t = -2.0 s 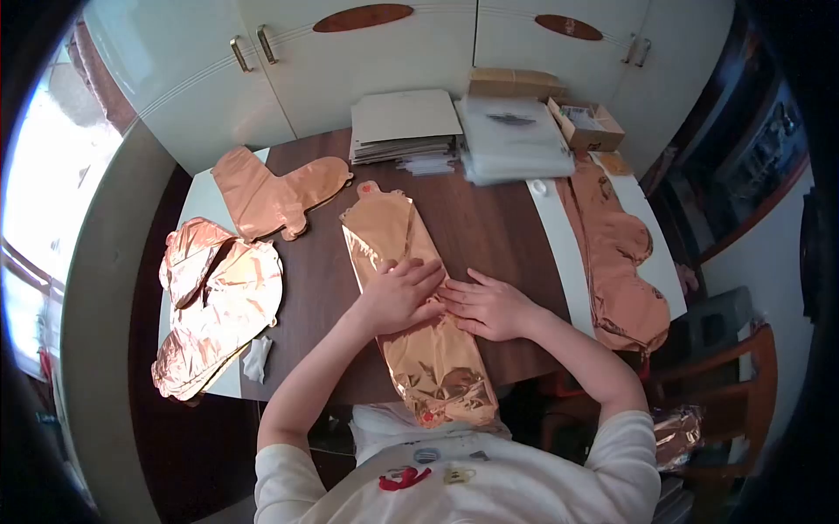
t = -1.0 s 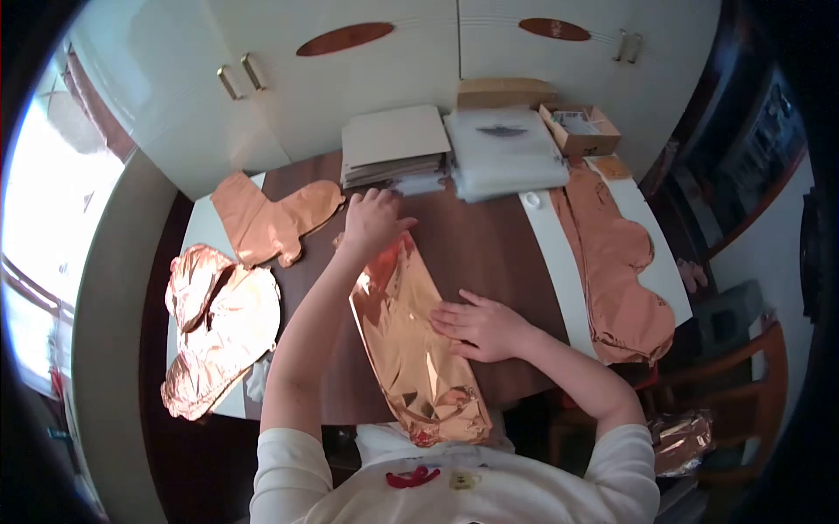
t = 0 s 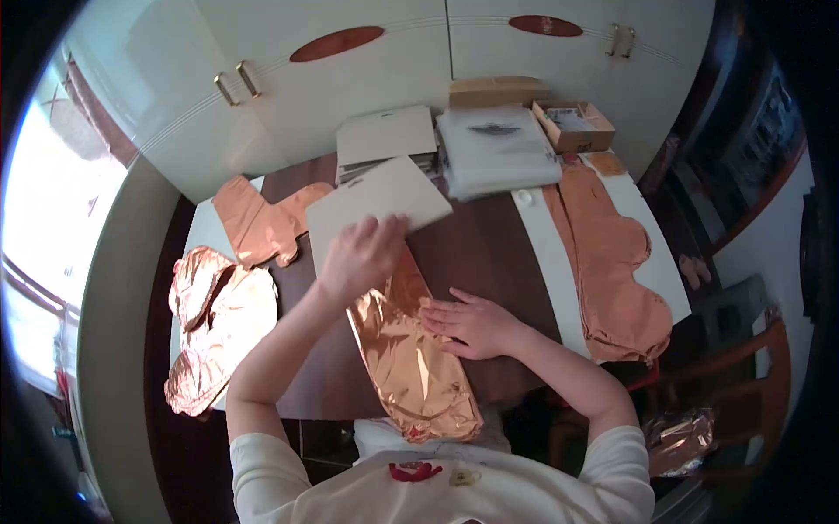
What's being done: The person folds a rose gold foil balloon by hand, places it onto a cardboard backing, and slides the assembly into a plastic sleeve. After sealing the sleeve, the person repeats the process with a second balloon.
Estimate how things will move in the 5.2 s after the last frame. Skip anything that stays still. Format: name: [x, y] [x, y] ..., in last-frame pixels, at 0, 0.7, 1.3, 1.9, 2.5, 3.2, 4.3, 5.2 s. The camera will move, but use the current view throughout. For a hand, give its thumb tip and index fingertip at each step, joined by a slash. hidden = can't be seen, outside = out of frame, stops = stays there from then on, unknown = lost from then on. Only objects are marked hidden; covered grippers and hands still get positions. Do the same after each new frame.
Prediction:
long folded rose gold foil balloon: [405, 335] [367, 386] [367, 386] [367, 386] [367, 386] [367, 386] [361, 408] [346, 356]
cardboard backing card with FALL print: [376, 214] [376, 301] [380, 315] [384, 325] [385, 324] [385, 324] [388, 337] [388, 338]
left hand: [388, 247]/[398, 216] [351, 350]/[346, 325] unknown
right hand: [442, 346]/[426, 319] [466, 348]/[452, 330] [458, 369]/[446, 335] [458, 378]/[448, 340] [462, 372]/[446, 349] [463, 370]/[445, 347] [460, 405]/[444, 375] [433, 370]/[447, 354]

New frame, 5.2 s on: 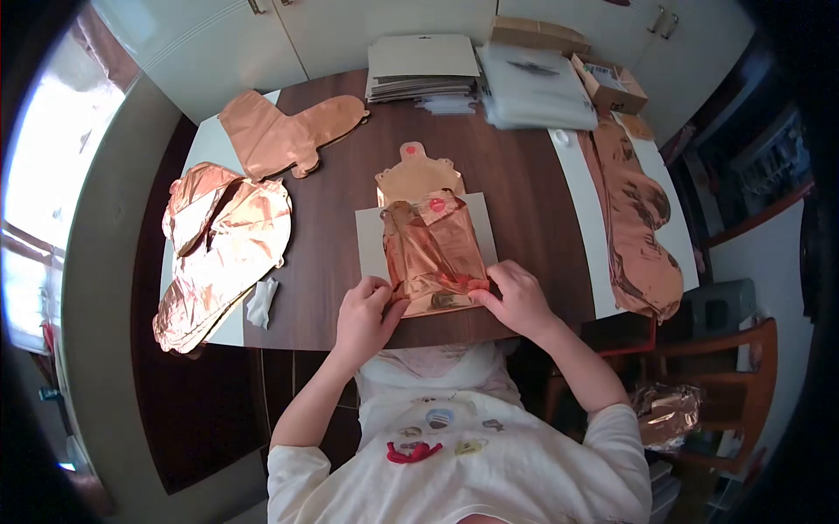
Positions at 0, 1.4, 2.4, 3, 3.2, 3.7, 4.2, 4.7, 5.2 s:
cardboard backing card with FALL print: [426, 255] [426, 271] stops
left hand: [404, 302]/[390, 299] [399, 310]/[383, 308] [442, 382]/[436, 320] [465, 382]/[449, 317] [466, 374]/[459, 313] [462, 375]/[462, 313] [462, 376]/[464, 311] [463, 376]/[456, 312] [461, 376]/[450, 308]
right hand: [470, 297]/[487, 279] [471, 296]/[481, 265] [459, 327]/[489, 264] [473, 314]/[492, 263] [475, 310]/[492, 265] [470, 269]/[478, 224] [458, 221]/[458, 194] [448, 277]/[445, 242] [444, 276]/[438, 226]

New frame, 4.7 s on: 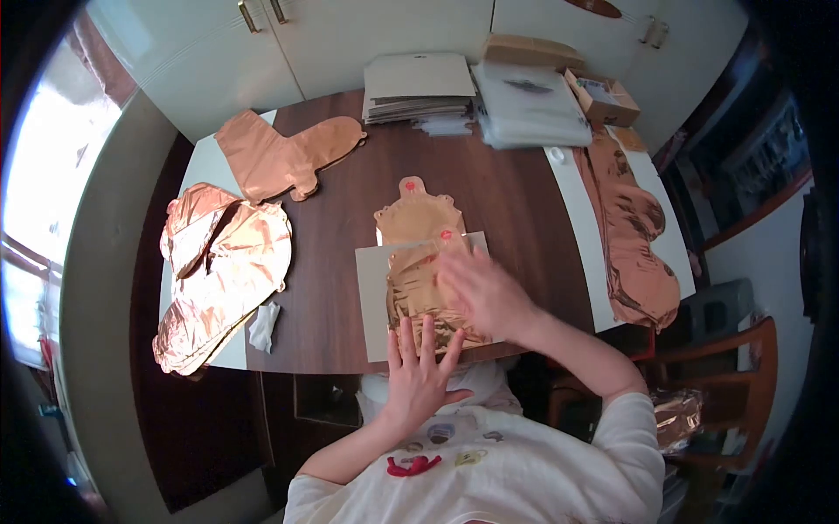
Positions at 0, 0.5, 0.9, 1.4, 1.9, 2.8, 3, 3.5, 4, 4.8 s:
long folded rose gold foil balloon: [423, 272] [424, 273] [429, 273] [429, 269] [428, 265] [425, 257] [427, 259] [426, 251] [426, 251] [416, 235]
cardboard backing card with FALL print: [426, 295] [426, 295] [426, 295] [428, 295] [430, 229] [499, 349] [497, 380] [442, 355] [430, 342] [431, 324]
right hand: [450, 299]/[446, 265] [445, 298]/[438, 249] [441, 246]/[440, 192] [474, 234]/[484, 226] [486, 189]/[486, 187] [592, 351]/[594, 350] [578, 392]/[592, 386] [515, 394]/[516, 396] [491, 290]/[479, 265] [450, 246]/[443, 217]

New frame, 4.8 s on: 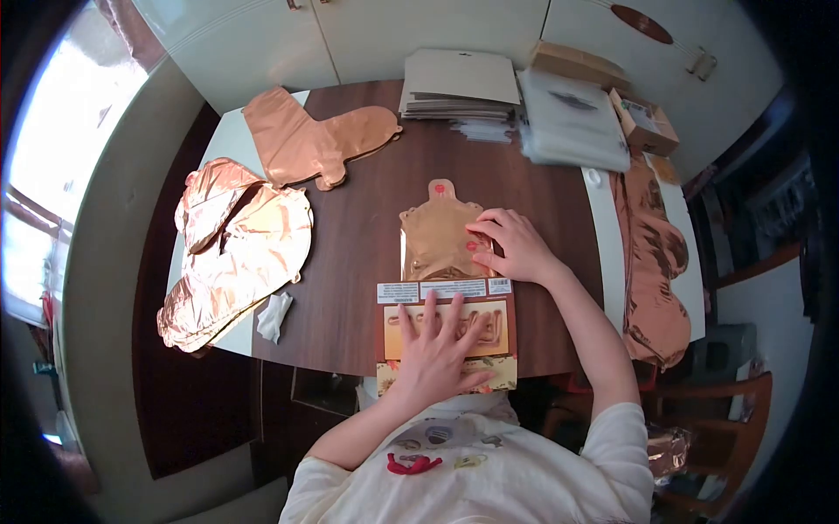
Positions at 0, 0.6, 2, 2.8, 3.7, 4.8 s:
long folded rose gold foil balloon: [444, 245] [441, 229] [468, 249] [444, 243] stops
right hand: [476, 259]/[472, 228] [408, 293]/[402, 272] outside [472, 252]/[459, 223] [466, 241]/[471, 200] [468, 268]/[477, 241]

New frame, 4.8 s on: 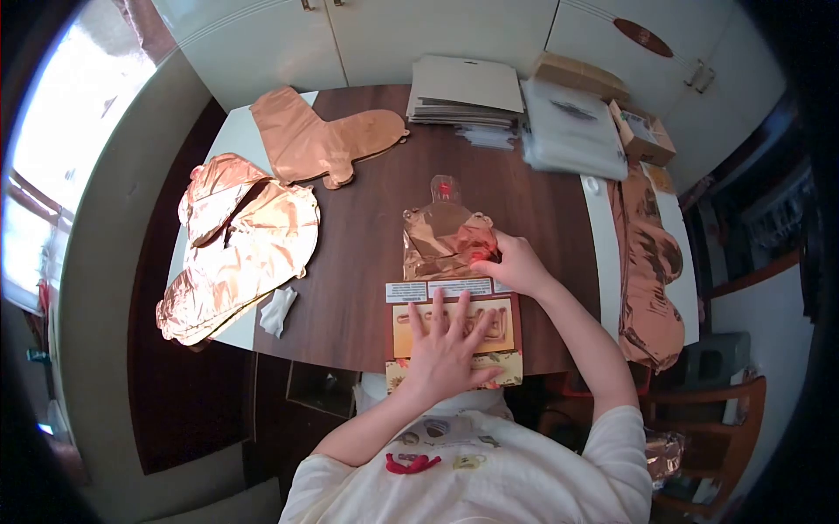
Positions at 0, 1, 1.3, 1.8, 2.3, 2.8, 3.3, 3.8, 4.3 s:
long folded rose gold foil balloon: [447, 242] [449, 312] [448, 309] [455, 272] [447, 269] [448, 270] [442, 269] [438, 270] [434, 275]
right hand: [471, 268]/[480, 242] [480, 313]/[473, 302] [477, 313]/[475, 300] [482, 282]/[481, 274] [484, 289]/[481, 275] [484, 292]/[479, 277] [481, 288]/[474, 280] stops

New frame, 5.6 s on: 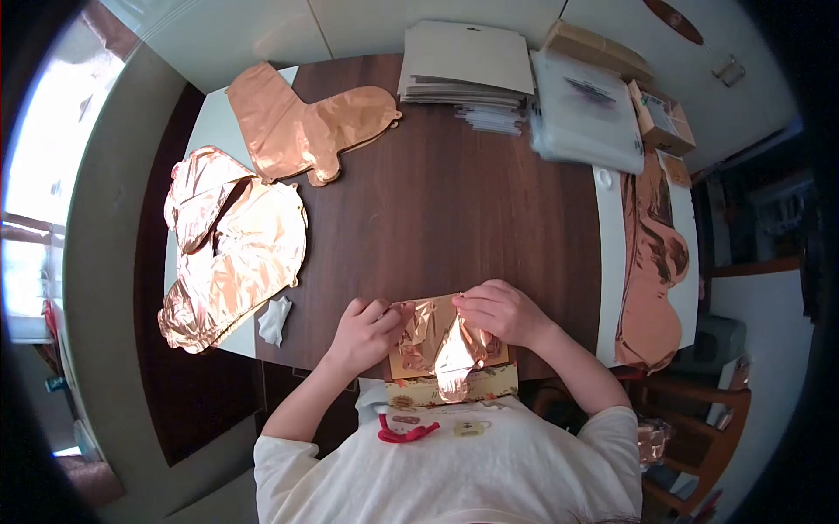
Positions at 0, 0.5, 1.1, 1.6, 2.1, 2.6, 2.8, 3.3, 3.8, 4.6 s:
long folded rose gold foil balloon: [447, 337] [448, 335] [454, 335] [449, 334] [448, 330] [446, 334] [450, 335] [458, 334] [455, 331] [450, 317]
left hand: [395, 328]/[409, 308] [402, 337]/[414, 308] [467, 347]/[437, 294] [461, 349]/[438, 295] [454, 353]/[420, 295] [425, 348]/[391, 296] [446, 337]/[416, 283] [467, 350]/[463, 293] [445, 343]/[449, 293] [444, 333]/[453, 285]
right hand: [472, 320]/[463, 314] [473, 322]/[471, 320] [479, 331]/[468, 311] [453, 331]/[456, 298] [458, 339]/[477, 294] [455, 349]/[480, 296] [456, 349]/[481, 296] [463, 346]/[481, 297] [470, 407]/[472, 353] [458, 340]/[472, 297]

